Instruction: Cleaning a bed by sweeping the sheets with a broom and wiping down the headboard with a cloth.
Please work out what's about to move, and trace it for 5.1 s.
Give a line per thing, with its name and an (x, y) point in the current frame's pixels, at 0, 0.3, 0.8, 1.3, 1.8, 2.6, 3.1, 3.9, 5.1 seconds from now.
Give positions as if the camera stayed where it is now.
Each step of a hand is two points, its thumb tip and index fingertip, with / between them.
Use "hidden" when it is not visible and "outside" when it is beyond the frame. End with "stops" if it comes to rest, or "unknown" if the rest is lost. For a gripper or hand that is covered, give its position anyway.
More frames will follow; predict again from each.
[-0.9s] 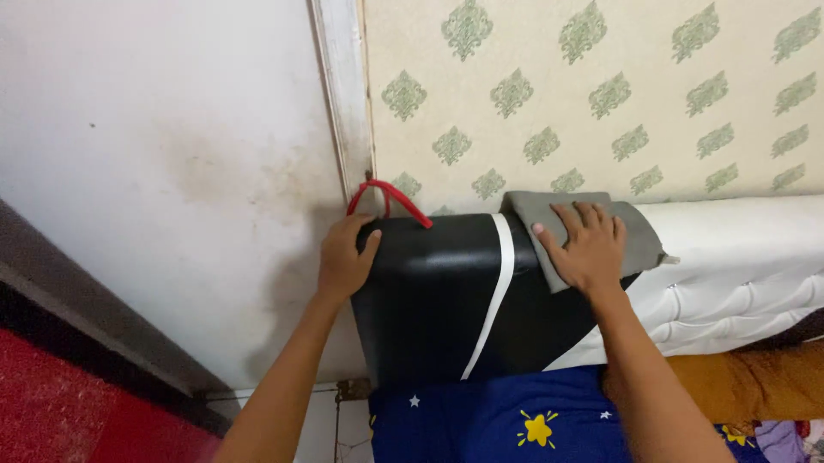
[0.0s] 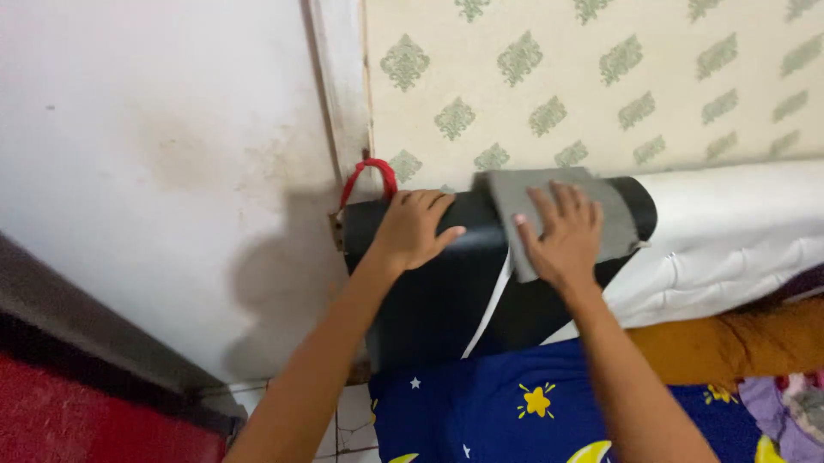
gray cleaning cloth: (561, 219) (629, 216) (685, 211) (689, 207) (728, 198) (642, 272) (748, 217) (723, 220) (612, 228)
left hand: (461, 231)/(449, 199) (526, 237)/(520, 199) (572, 237)/(573, 195) (617, 246)/(617, 182) (623, 237)/(634, 175) (654, 221)/(654, 172) (651, 227)/(649, 178) (648, 236)/(646, 184) (527, 241)/(535, 194)
right hand: (521, 220)/(536, 191) (594, 208)/(613, 188) (651, 204)/(676, 181) (660, 205)/(678, 184) (699, 193)/(721, 176) (630, 259)/(657, 260) (713, 204)/(730, 187) (684, 210)/(698, 189) (568, 230)/(579, 200)

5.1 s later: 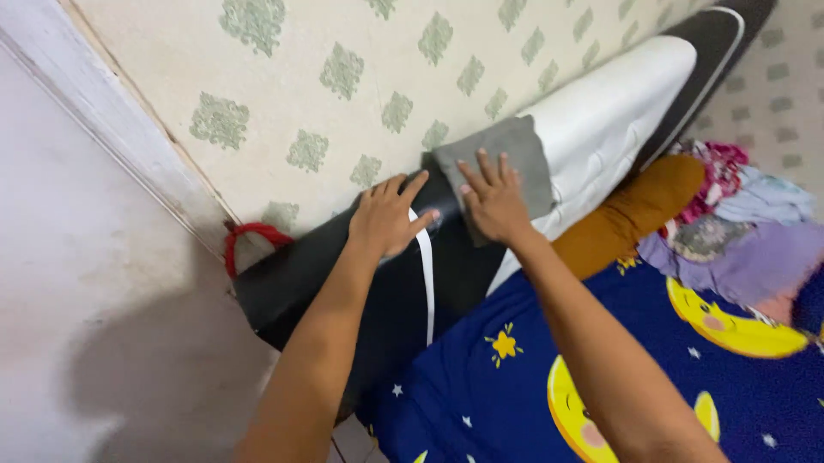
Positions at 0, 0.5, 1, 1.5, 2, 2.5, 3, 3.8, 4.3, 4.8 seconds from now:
gray cleaning cloth: (497, 174) (442, 269) (347, 269) (315, 304) (374, 332) (398, 307) (425, 316) (416, 282) (461, 226) (448, 244)
left hand: (435, 216)/(423, 172) (398, 244)/(407, 215) (275, 242)/(286, 231) (274, 241)/(286, 228) (338, 260)/(348, 231) (389, 260)/(403, 218) (387, 263)/(401, 221) (385, 263)/(398, 222) (384, 255)/(397, 214) (370, 251)/(386, 210)
right hand: (464, 191)/(461, 162) (432, 263)/(455, 238) (302, 317)/(301, 278) (277, 323)/(301, 286) (370, 322)/(400, 309) (391, 292)/(423, 277) (427, 308)/(442, 307) (402, 277)/(432, 257) (448, 218)/(475, 201) (423, 224)/(454, 210)

